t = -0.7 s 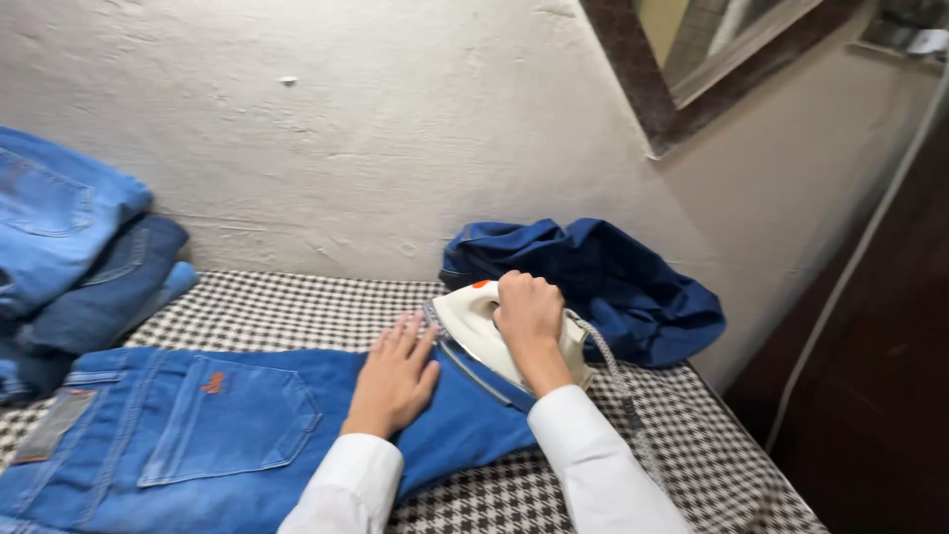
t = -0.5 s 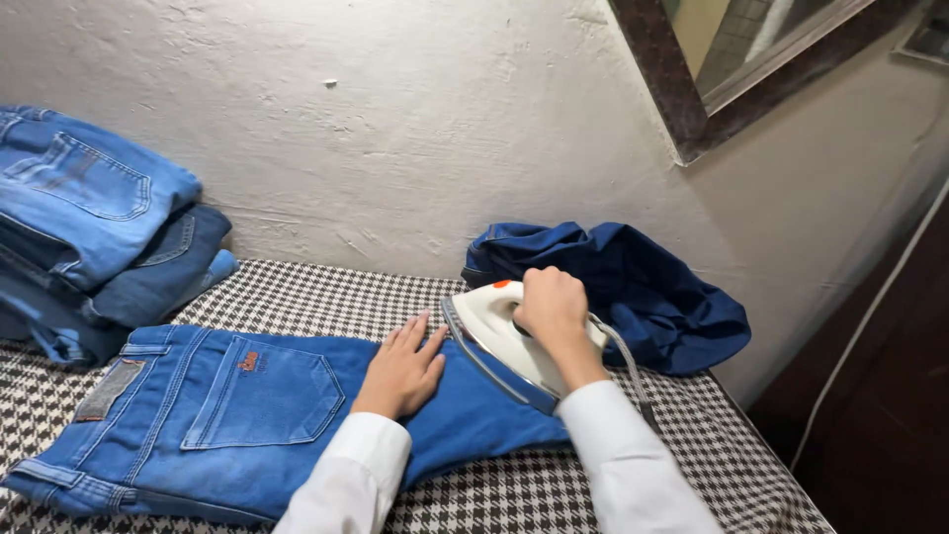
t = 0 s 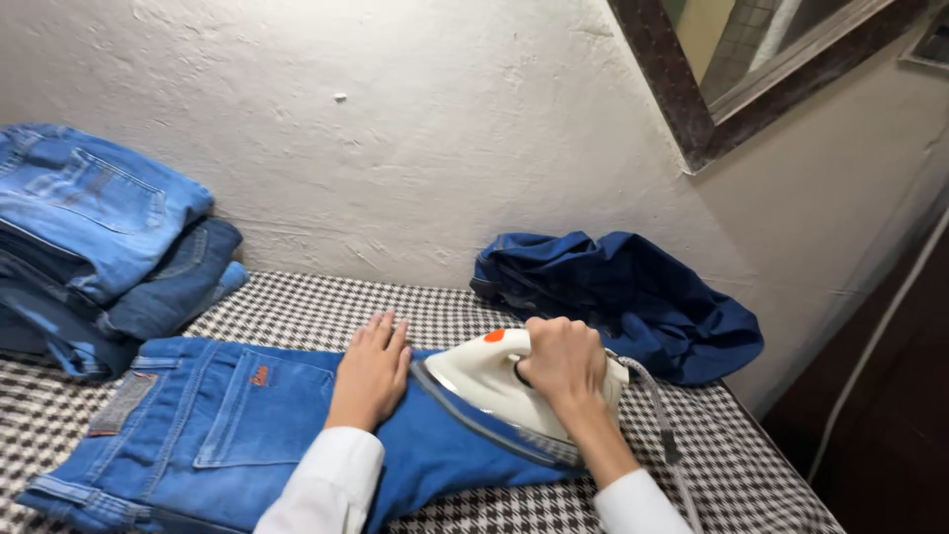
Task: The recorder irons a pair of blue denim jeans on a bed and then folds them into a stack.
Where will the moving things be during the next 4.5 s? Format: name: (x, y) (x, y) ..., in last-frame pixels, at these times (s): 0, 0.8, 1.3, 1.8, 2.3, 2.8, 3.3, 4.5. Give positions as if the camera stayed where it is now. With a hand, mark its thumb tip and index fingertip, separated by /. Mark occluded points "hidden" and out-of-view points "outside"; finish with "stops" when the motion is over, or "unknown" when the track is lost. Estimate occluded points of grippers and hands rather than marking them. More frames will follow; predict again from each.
white clothes iron: (519, 395) (505, 404) (488, 383) (505, 373) (530, 414) (522, 401) (320, 412) (216, 426)
left hand: (412, 354)/(409, 324) (379, 389)/(390, 358) (375, 391)/(380, 359) (393, 401)/(397, 363) (395, 393)/(399, 362) (390, 398)/(391, 364) (143, 416)/(148, 373) (31, 438)/(26, 393)
right hand: (532, 352)/(537, 343) (511, 362)/(522, 349) (494, 343)/(500, 330) (528, 332)/(531, 324) (548, 377)/(547, 369) (536, 363)/(538, 347) (319, 376)/(337, 353) (223, 387)/(230, 370)

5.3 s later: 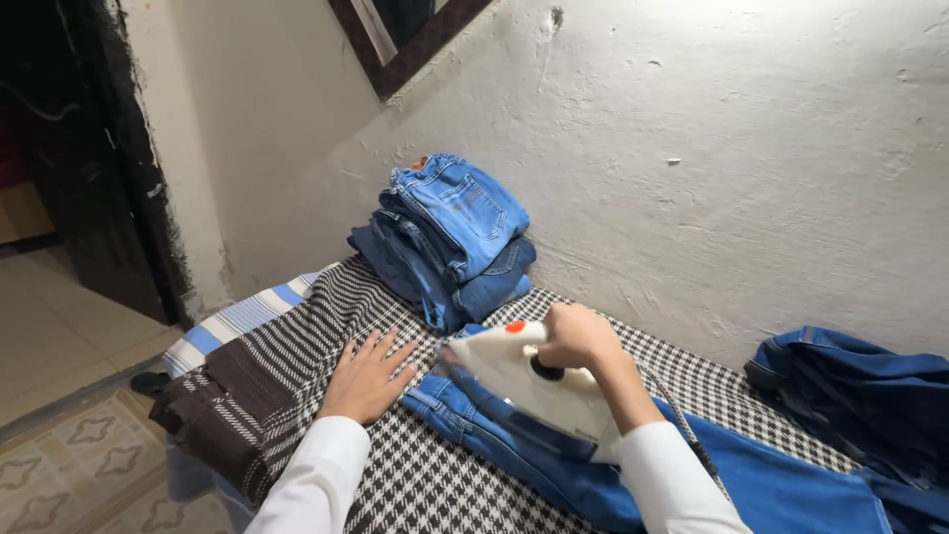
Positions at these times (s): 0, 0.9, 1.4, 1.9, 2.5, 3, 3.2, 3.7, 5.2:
white clothes iron: (534, 386) (540, 388) (539, 374) (555, 438) (741, 506) (807, 466) outside outside outside
left hand: (415, 365)/(415, 339) (411, 364)/(411, 337) (414, 363)/(414, 337) (412, 367)/(413, 340) (618, 399)/(612, 361) (665, 446)/(649, 401) (707, 452)/(693, 403) outside (671, 451)/(672, 439)
right hand: (551, 352)/(555, 344) (551, 349)/(561, 342) (556, 340)/(566, 331) (564, 398)/(570, 385) (729, 447)/(734, 431) (798, 425)/(804, 409) (906, 512)/(909, 492) outside outside

